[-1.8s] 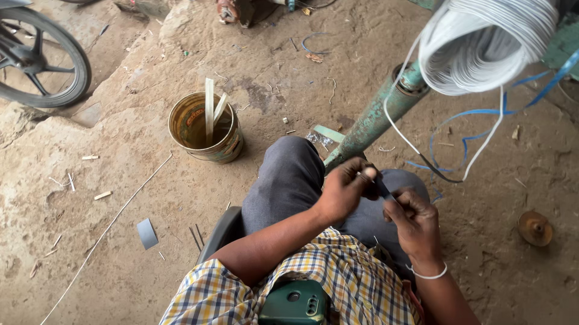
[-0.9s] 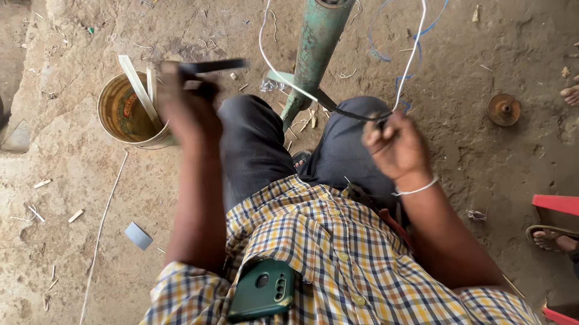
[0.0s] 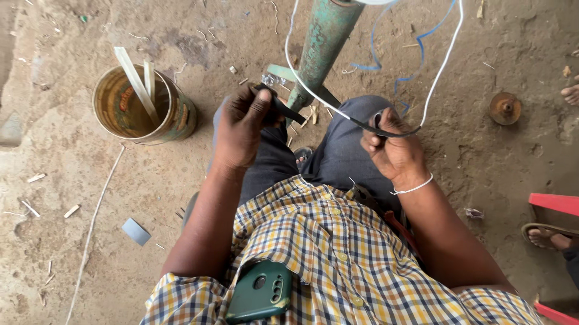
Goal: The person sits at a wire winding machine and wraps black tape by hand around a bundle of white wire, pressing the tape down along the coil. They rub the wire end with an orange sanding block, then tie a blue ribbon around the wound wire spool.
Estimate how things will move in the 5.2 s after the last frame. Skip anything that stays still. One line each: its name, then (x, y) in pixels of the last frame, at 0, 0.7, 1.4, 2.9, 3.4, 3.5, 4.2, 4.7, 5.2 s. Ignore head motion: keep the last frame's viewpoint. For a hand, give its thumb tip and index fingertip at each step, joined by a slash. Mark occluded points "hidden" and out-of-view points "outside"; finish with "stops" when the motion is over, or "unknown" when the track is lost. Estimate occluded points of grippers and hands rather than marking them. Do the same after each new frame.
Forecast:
black tape strip with yellow backing: (282, 107) (346, 137) (350, 138) (349, 136) (349, 137) (355, 151) (348, 140) (352, 139) (368, 125)
left hand: (265, 93)/(274, 102) (344, 137)/(340, 136) (344, 139)/(344, 137) (344, 141)/(344, 140) (345, 136)/(347, 133) (346, 135)/(347, 132) (347, 147)/(351, 133) (349, 144)/(348, 135) (356, 124)/(359, 126)
right hand: (392, 108)/(379, 122) (351, 143)/(345, 135) (354, 137)/(357, 129) (355, 137)/(354, 133) (354, 137)/(355, 132) (354, 133)/(351, 129) (355, 139)/(359, 136) (357, 130)/(351, 130) (370, 125)/(363, 126)

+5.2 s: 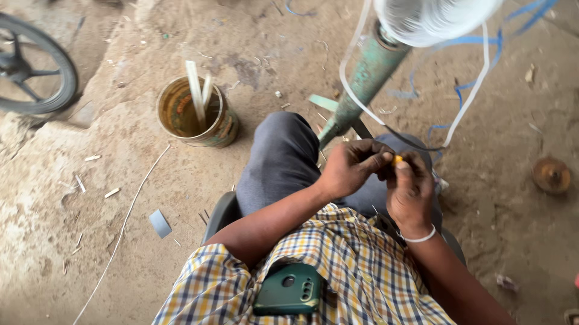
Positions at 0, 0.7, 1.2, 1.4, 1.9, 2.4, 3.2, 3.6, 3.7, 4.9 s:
black tape strip with yellow backing: (397, 160) (388, 152) (381, 157) (381, 162) (372, 161) (371, 159) (361, 181) (391, 165) (393, 165) (438, 190)
white wire with black taped joint: (413, 144) (413, 144) (413, 144) (413, 144) (413, 144) (413, 144) (399, 152) (406, 147) (410, 141) (404, 149)
left hand: (385, 157)/(389, 159) (388, 145)/(388, 144) (377, 151)/(376, 148) (372, 161)/(371, 160) (370, 156)/(370, 155) (367, 152)/(362, 153) (344, 119)/(345, 122) (341, 116)/(341, 125) (334, 111)/(338, 124) (364, 142)/(376, 102)
right hand: (400, 159)/(393, 159) (395, 159)/(395, 153) (384, 163)/(382, 158) (373, 165)/(374, 156) (370, 161)/(367, 159) (364, 161)/(365, 153) (351, 176)/(353, 171) (379, 163)/(378, 160) (379, 162)/(380, 158) (497, 155)/(474, 162)

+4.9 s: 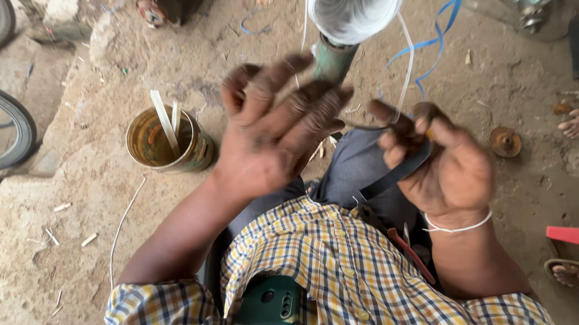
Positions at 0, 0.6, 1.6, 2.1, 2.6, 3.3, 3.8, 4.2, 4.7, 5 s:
black tape strip with yellow backing: (405, 166) hidden (377, 129) (405, 104) (395, 68) (397, 120) (390, 112) (389, 127) (386, 70) (372, 146)
white wire with black taped joint: (362, 126) (385, 122) (500, 118) (500, 115) (455, 116) (441, 112) (459, 116) (431, 101) (443, 107) (436, 110)
left hand: (331, 133)/(334, 94) (331, 130)/(360, 106) (368, 130)/(392, 108) (366, 123)/(387, 104) (367, 127)/(380, 103) (379, 121)/(390, 106) (368, 121)/(387, 100) (363, 98)/(373, 85) (360, 128)/(375, 104) (358, 118)/(379, 104)
right hand: (446, 125)/(429, 135) (432, 99)/(429, 96) (388, 122)/(386, 113) (419, 130)/(406, 139) (485, 103)/(433, 99) (387, 126)/(372, 105) (394, 106)/(385, 103) (401, 140)/(386, 145) (463, 111)/(422, 102) (418, 102)/(401, 104)

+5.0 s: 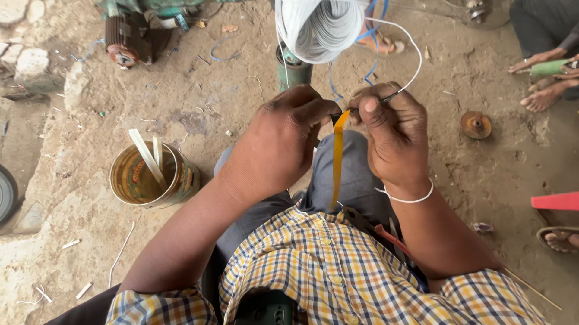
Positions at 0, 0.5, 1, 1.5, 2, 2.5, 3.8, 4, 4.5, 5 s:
black tape strip with yellow backing: (338, 149) (342, 120) (345, 90) (341, 165) (360, 110) (334, 147) (329, 130) (336, 148) (338, 118) (340, 87)
left hand: (319, 125)/(336, 110) (325, 122)/(341, 104) (321, 134)/(339, 107) (325, 127)/(339, 111) (321, 124)/(334, 101) (328, 131)/(335, 120) (321, 129)/(324, 118) (324, 126)/(330, 115) (322, 120)/(331, 110) (320, 136)/(332, 104)
right hand: (370, 103)/(359, 106) (347, 106)/(342, 106) (364, 99)/(348, 100) (348, 129)/(337, 113) (368, 117)/(360, 111) (346, 130)/(341, 101) (389, 118)/(365, 119) (348, 132)/(333, 111) (337, 116)/(331, 118) (364, 102)/(348, 92)

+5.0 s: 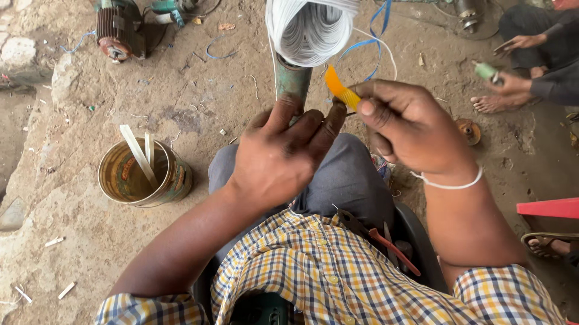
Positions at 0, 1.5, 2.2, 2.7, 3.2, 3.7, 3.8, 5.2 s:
black tape strip with yellow backing: (342, 90) (342, 145) (351, 71) (347, 128) (364, 75) (349, 131) (351, 131) (353, 127)
left hand: (321, 138)/(334, 108) (328, 126)/(337, 104) (326, 127)/(336, 103) (340, 129)/(339, 114) (334, 126)/(344, 100) (338, 128)/(345, 107) (336, 121)/(343, 98) (329, 112)/(329, 99)
right hand: (366, 106)/(349, 96) (351, 120)/(346, 105) (394, 104)/(362, 94) (346, 142)/(340, 147) (399, 102)/(373, 99) (350, 142)/(346, 145) (354, 146)/(348, 149) (368, 143)/(359, 143)

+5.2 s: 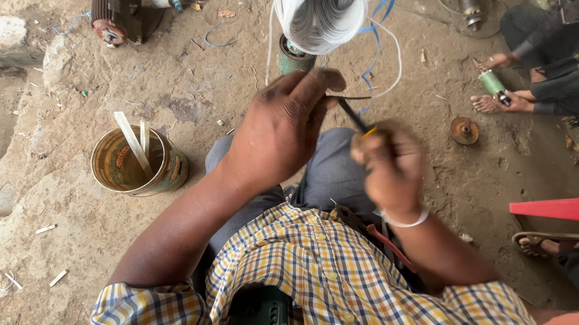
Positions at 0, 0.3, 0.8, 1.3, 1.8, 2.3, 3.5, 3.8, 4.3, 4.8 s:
black tape strip with yellow backing: (356, 120) (356, 63) (350, 123) (346, 63) (351, 122) (328, 75) (313, 72) (358, 131) (356, 76) (355, 132)
white wire with black taped joint: (353, 97) (352, 102) (362, 108) (354, 102) (358, 106) (354, 107) (346, 103) (355, 109) (348, 105) (350, 110)
left hand: (333, 103)/(333, 90) (330, 123)/(342, 95) (342, 124)/(341, 110) (334, 122)/(343, 98) (341, 115)/(342, 109) (333, 122)/(342, 105) (326, 121)/(336, 95) (341, 123)/(344, 111) (330, 127)/(343, 100) (336, 122)/(335, 111)
right hand: (371, 137)/(361, 137) (386, 94)/(365, 84) (351, 134)/(344, 138) (398, 97)/(368, 101) (355, 135)/(349, 141) (391, 105)/(370, 117) (377, 110)/(353, 106) (351, 131)/(341, 129) (392, 102)/(369, 108) (347, 135)/(343, 138)

